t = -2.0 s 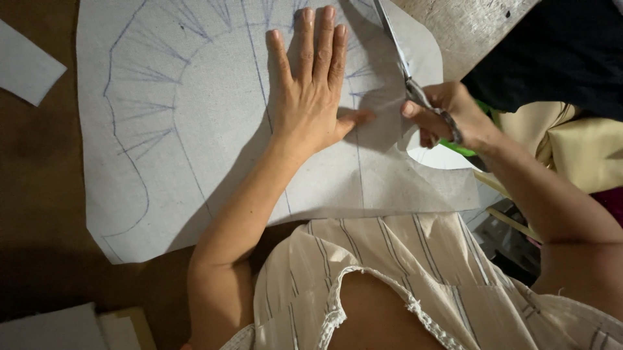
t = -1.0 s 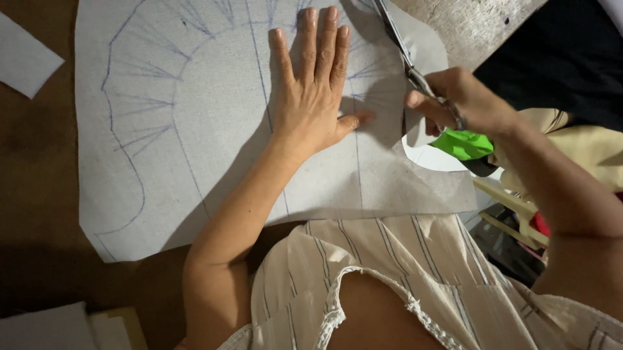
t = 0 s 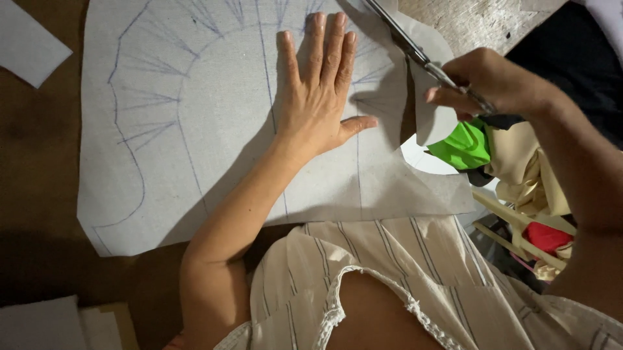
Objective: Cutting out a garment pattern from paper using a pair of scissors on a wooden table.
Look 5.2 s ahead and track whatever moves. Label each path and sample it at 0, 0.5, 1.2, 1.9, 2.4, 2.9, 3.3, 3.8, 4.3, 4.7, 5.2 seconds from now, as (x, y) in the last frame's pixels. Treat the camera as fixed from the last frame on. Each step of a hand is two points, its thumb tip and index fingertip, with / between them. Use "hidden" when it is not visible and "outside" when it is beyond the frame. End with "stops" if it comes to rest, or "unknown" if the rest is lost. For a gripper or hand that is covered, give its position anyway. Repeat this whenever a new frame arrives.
metal scissors: (422, 59) (425, 51) (405, 55) (413, 59) (412, 133) (420, 126) (420, 126) (422, 118) (421, 120) (422, 113) (420, 113)
white pattern paper with blue lines: (270, 96) (271, 99) (268, 98) (284, 94) (303, 77) (312, 85) (314, 86) stops
left hand: (381, 122)/(354, 31) (382, 124)/(355, 31) (360, 73)/(293, 2) (376, 80)/(325, 5) (395, 101)/(388, 33) (404, 114)/(385, 38) (404, 117)/(386, 39) (406, 117)/(387, 38) (406, 119)/(386, 40) stops
right hand: (432, 102)/(446, 106) (430, 92)/(450, 88) (409, 95)/(423, 104) (410, 104)/(426, 117) (405, 161)/(405, 182) (414, 157)/(414, 172) (410, 160)/(417, 172) (410, 144)/(415, 161) (403, 147)/(416, 164) (409, 135)/(410, 161) (409, 136)/(402, 167)

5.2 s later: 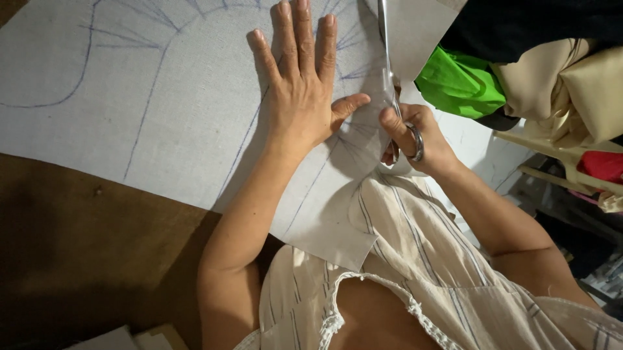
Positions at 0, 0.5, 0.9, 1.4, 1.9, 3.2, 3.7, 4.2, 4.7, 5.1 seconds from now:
metal scissors: (391, 83) (402, 72) (405, 65) (406, 59) (409, 59) (398, 51) (414, 76) (392, 112) (394, 101) (403, 96)
left hand: (377, 97)/(330, 17) (377, 97)/(330, 17) (375, 98)/(331, 17) (376, 98)/(332, 16) (377, 99)/(333, 15) (375, 96)/(330, 14) (382, 113)/(368, 23) (362, 96)/(341, 19) (368, 101)/(344, 21) (369, 104)/(347, 20)
right hand: (382, 112)/(387, 145) (409, 109)/(415, 128) (414, 104)/(429, 113) (413, 100)/(424, 111) (416, 97)/(427, 109) (395, 89)/(417, 103) (412, 113)/(417, 126) (384, 139)/(391, 164) (385, 130)/(402, 149) (399, 129)/(406, 146)

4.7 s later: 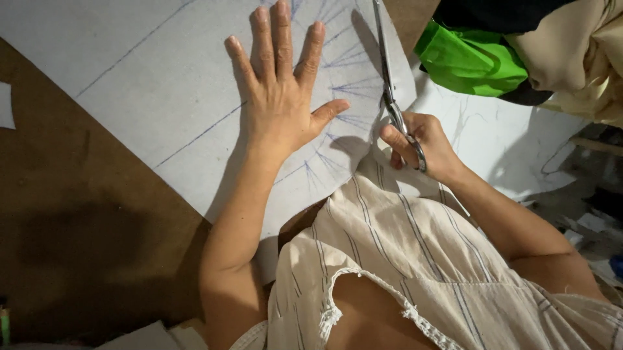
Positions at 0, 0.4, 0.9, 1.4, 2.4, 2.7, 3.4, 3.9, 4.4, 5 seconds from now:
metal scissors: (389, 97) (398, 92) (401, 85) (403, 86) (392, 78) (386, 69) (392, 91) (386, 105) (388, 88) (399, 76)
white pattern paper with blue lines: (247, 102) (249, 102) (249, 105) (250, 105) (249, 105) (249, 105) (252, 110) (252, 118) (250, 118) (244, 119)
left hand: (356, 103)/(320, 25) (357, 106)/(323, 24) (359, 108)/(323, 27) (357, 107)/(323, 26) (356, 106)/(316, 24) (359, 107)/(315, 24) (354, 124)/(327, 41) (358, 81)/(299, 8) (355, 85)/(301, 8) (356, 86)/(299, 8)
right hand: (381, 129)/(404, 146) (394, 128)/(407, 143) (402, 119)/(415, 137) (398, 130)/(425, 137) (384, 112)/(406, 135) (376, 96)/(399, 127) (384, 122)/(395, 147) (377, 133)/(392, 154) (380, 122)/(401, 137) (398, 115)/(426, 123)

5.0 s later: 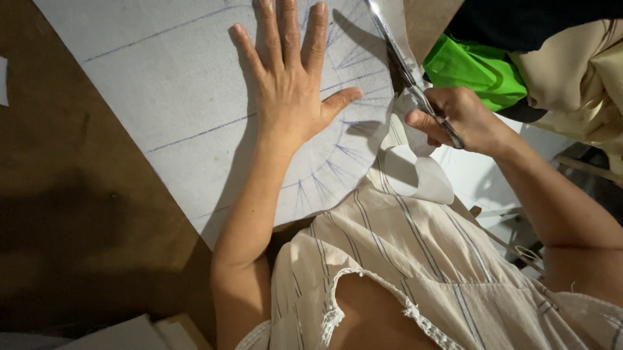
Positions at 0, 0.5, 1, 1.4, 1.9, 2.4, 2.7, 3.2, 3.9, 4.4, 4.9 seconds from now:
metal scissors: (410, 82) (405, 81) (397, 69) (394, 70) (394, 63) (393, 112) (387, 118) (391, 111) (399, 114) (390, 97) (389, 105)
white pattern paper with blue lines: (256, 114) (254, 114) (254, 115) (253, 115) (254, 113) (244, 110) (246, 120) stops
left hand: (369, 88)/(320, 7) (368, 88)/(319, 7) (368, 87)/(320, 6) (368, 88)/(321, 8) (367, 86)/(321, 7) (358, 112)/(343, 32) (361, 88)/(306, 13) (361, 92)/(309, 15) stops
right hand: (407, 120)/(433, 130) (399, 119)/(428, 136) (392, 108)/(412, 122) (386, 107)/(407, 129) (387, 99)/(406, 118) (390, 144)/(397, 161) (384, 150)/(398, 169) (388, 147)/(399, 158) (394, 152)/(420, 158) (385, 131)/(399, 146) (378, 136)/(396, 152)

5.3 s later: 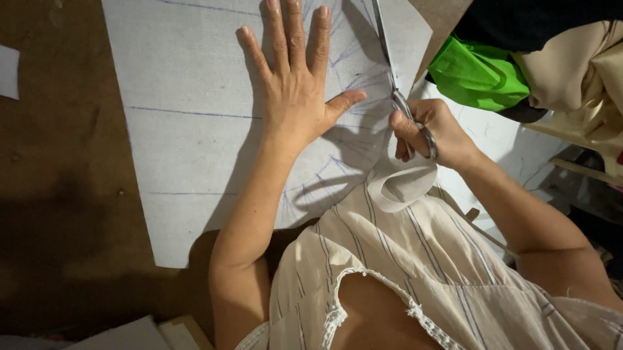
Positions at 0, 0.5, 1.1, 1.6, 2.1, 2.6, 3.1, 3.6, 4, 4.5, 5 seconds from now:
metal scissors: (395, 89) (399, 86) (399, 77) (395, 66) (394, 71) (392, 92) (390, 113) (390, 99) (394, 102) (392, 105) (390, 93)
white pattern paper with blue lines: (252, 117) (252, 118) (250, 118) (248, 116) (249, 117) (241, 111) (229, 114) (231, 117) (232, 117) (235, 118) (237, 119)
left hand: (374, 91)/(324, 12) (374, 91)/(324, 10) (372, 93)/(323, 11) (371, 90)/(322, 8) (371, 90)/(323, 7) (364, 105)/(337, 16) (359, 80)/outside (361, 85)/(318, 2) (363, 86)/(319, 1) (362, 86)/(320, 3) (365, 85)/(324, 6)
right hand: (389, 115)/(400, 151) (391, 119)/(405, 136) (396, 118)/(418, 129) (390, 99)/(410, 121) (384, 101)/(410, 125) (380, 121)/(395, 142) (387, 152)/(402, 162) (397, 132)/(404, 155) (391, 136)/(406, 146) (387, 139)/(411, 155) (382, 126)/(400, 140)

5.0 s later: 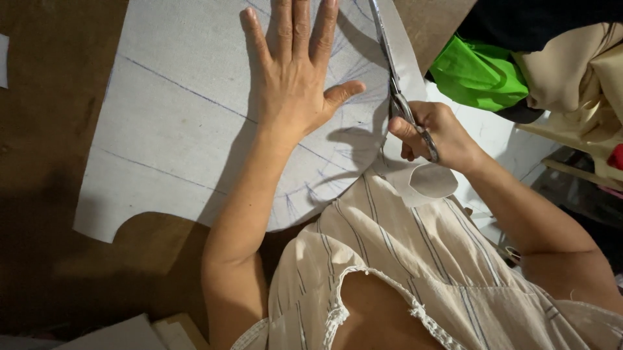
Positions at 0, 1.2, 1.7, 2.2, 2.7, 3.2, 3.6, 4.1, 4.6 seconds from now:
metal scissors: (396, 91) (398, 97) (408, 105) (411, 99) (409, 92) (406, 87) (400, 85) (402, 80) (408, 57)
white pattern paper with blue lines: (241, 116) (250, 116) (250, 124) (251, 125) (251, 125) (252, 127) (253, 127) (253, 125) (248, 122)
left hand: (373, 82)/(333, 1) (377, 86)/(341, 7) (379, 119)/(345, 31) (377, 119)/(345, 31) (379, 121)/(345, 32) (382, 120)/(341, 33) (385, 123)/(339, 34) (387, 117)/(332, 30) (376, 102)/(304, 13)
right hand: (388, 124)/(405, 139) (385, 123)/(402, 149) (414, 139)/(418, 149) (412, 137)/(437, 143) (410, 131)/(422, 133) (404, 125)/(422, 136) (397, 116)/(406, 132) (395, 118)/(420, 129) (417, 97)/(423, 98)

